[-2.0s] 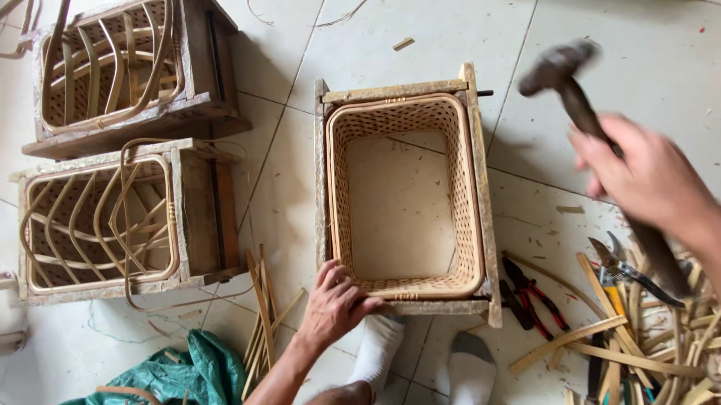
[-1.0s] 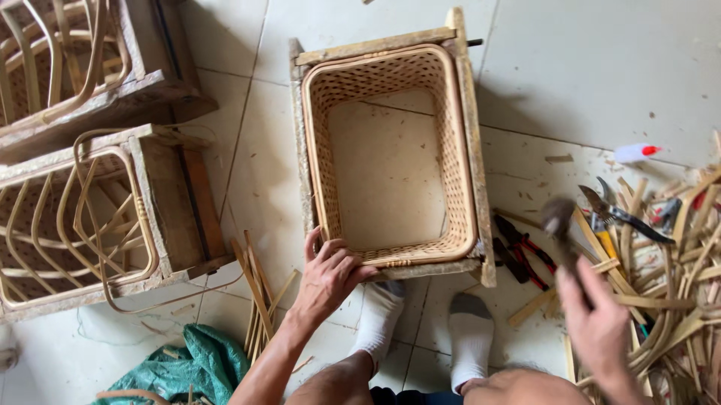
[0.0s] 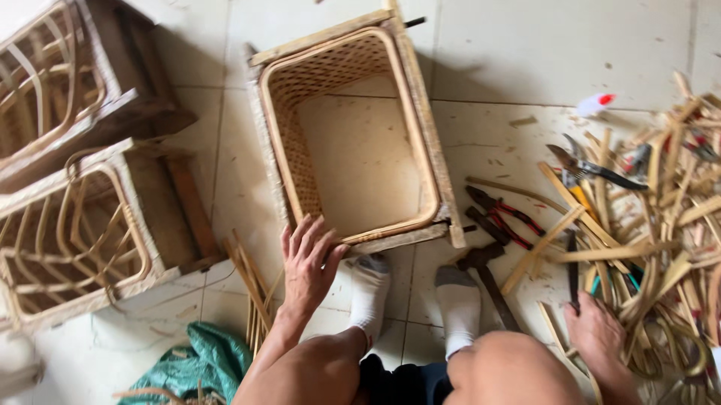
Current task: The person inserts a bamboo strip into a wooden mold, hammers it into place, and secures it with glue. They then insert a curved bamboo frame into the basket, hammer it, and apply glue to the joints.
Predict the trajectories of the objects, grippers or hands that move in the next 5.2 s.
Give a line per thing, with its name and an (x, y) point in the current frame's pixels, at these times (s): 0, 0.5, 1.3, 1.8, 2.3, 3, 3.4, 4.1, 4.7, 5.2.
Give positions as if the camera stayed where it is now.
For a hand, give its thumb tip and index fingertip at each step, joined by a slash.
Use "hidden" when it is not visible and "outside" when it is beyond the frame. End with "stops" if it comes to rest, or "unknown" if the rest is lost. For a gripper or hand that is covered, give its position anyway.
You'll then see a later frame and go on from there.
wooden-handled knife: (576, 301) (556, 282) (503, 230) (494, 212) (511, 221) (531, 198) (530, 178) (510, 201) (500, 219) (510, 231)
left hand: (342, 247)/(329, 227) (332, 254)/(292, 224) (337, 260)/(306, 228) (336, 259)/(311, 229) (339, 264)/(312, 228) (352, 238)/(347, 230) (352, 237)/(348, 230) (351, 233)/(344, 226) stops

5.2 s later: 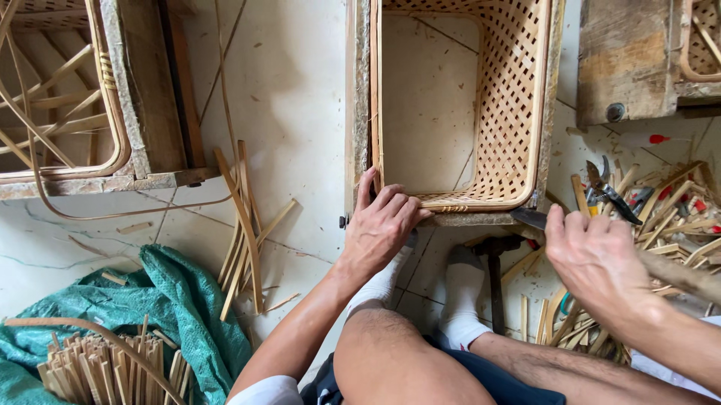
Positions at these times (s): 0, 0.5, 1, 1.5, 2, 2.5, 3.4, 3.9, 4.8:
wooden-handled knife: (614, 252) (602, 201) (629, 210) (630, 195) (610, 177) (613, 204) (542, 256) (571, 266) (610, 249)
wooden mold with unbraced woven basket: (454, 92) (456, 96) (426, 100) (426, 99) (422, 99) (421, 97) (437, 125) (435, 103) (425, 122)
left hand: (427, 212)/(412, 204) (426, 209)/(413, 201) (444, 217)/(437, 200) (451, 213)/(441, 205) (450, 210)/(440, 202) (451, 209)/(438, 202) (458, 238)/(445, 233) (461, 223)/(450, 216) (454, 230)/(446, 212)
right hand: (571, 236)/(568, 208) (609, 201)/(611, 212) (633, 218)/(598, 188) (591, 205)/(585, 188) (566, 192)/(576, 191) (597, 218)/(577, 184) (511, 252)/(522, 246) (538, 246)/(542, 239) (600, 260)/(583, 229)

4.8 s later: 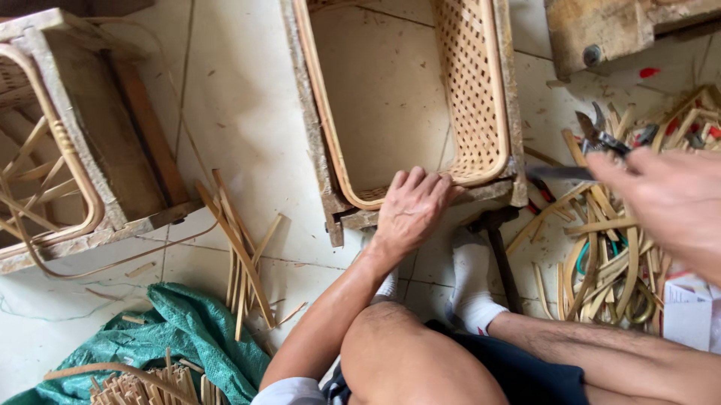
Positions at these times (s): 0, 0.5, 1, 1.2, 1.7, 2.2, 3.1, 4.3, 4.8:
wooden-handled knife: (631, 174) (617, 137) (582, 114) (575, 110) (588, 122) (587, 147) (587, 170) (613, 130) (523, 158)
wooden mold with unbraced woven basket: (403, 88) (493, 56) (462, 58) (454, 67) (451, 69) (435, 82) (401, 99) (384, 100) (430, 36)
left hand: (458, 192)/(446, 176) (437, 206)/(428, 168) (462, 214)/(465, 185) (461, 205)/(465, 175) (458, 203)/(462, 174) (453, 207)/(455, 173) (448, 212)/(449, 179) (433, 206)/(431, 184) (325, 223)/(301, 218)
right hand: (622, 188)/(596, 160) (608, 155)/(566, 134) (580, 126)/(540, 116) (577, 125)/(536, 112) (588, 134)/(539, 118) (588, 158)/(541, 132) (566, 182)/(532, 151) (590, 143)/(567, 125) (508, 140)/(498, 131)

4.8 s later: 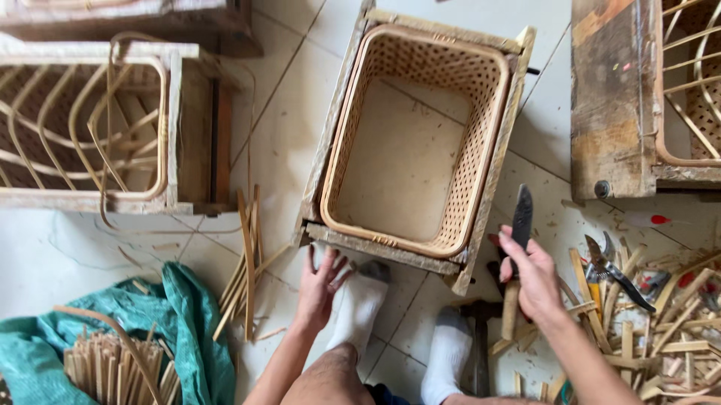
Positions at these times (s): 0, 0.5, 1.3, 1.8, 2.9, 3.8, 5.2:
wooden-handled knife: (516, 262) (511, 184) hidden hidden hidden hidden hidden
wooden mold with unbraced woven basket: (417, 144) (441, 62) outside stops
wooden mold with basket braced by bamboo strips: (665, 90) (665, 90) (665, 90) (665, 90) (684, 89) (484, 122) (484, 142)
left hand: (327, 253)/(312, 243) (364, 160)/(348, 152) (418, 191)/(418, 194) (428, 291)/(420, 267) (428, 292)/(421, 266) (418, 192)/(407, 159) (393, 148)/(358, 112)
right hand: (506, 241)/(501, 231) (505, 162)/(492, 155) unknown

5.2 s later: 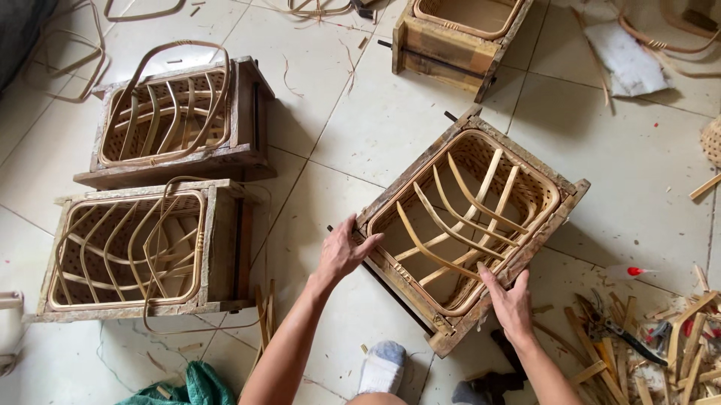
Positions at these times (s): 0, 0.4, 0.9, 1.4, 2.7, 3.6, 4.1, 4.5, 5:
ball-peen hammer: (497, 389) (497, 389) (497, 389) (497, 389) outside (581, 375) (587, 330) (572, 291) (572, 290)
wooden mold with basket braced by bamboo strips: (464, 225) (455, 238) (447, 250) (463, 245) (454, 249) (457, 244) (460, 250) stops
left hand: (382, 237)/(354, 213) (377, 276)/(354, 271) (388, 331)/(368, 304) (380, 322)/(372, 300) (415, 341)/(413, 312) (422, 343)/(415, 315) (398, 309)/(379, 282) (387, 302)/(379, 283) (387, 302)/(378, 283)
right hand: (484, 270)/(518, 266) (495, 273)/(515, 258) (503, 271)/(539, 251) (528, 288)/(556, 265) outside (579, 374)/(583, 381) (571, 296)/(567, 305) (562, 254)/(562, 270) (565, 252)/(559, 269)

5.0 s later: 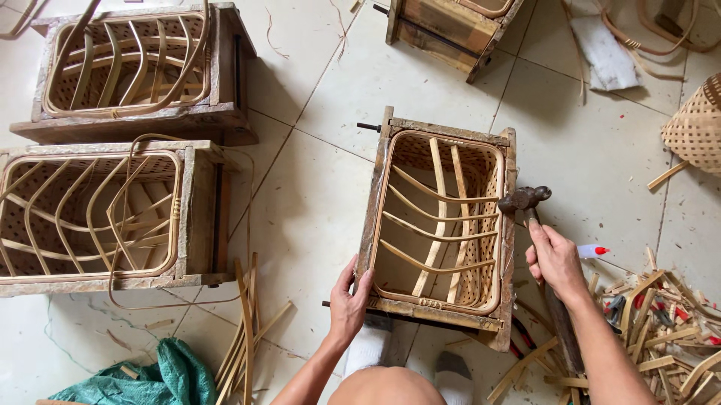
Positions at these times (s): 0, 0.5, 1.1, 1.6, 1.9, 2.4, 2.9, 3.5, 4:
ball-peen hammer: (545, 256) (549, 255) (548, 254) (546, 254) (547, 253) (544, 218) (529, 169) (474, 152) (429, 152)
right hand: (533, 226)/(525, 241) (538, 223)/(528, 225) (539, 223)/(528, 224) (537, 222)/(525, 224) (537, 221)/(526, 224) (535, 191)/(526, 197) (515, 147)/(508, 158) (459, 133)/(455, 141) (418, 145)/(416, 152)

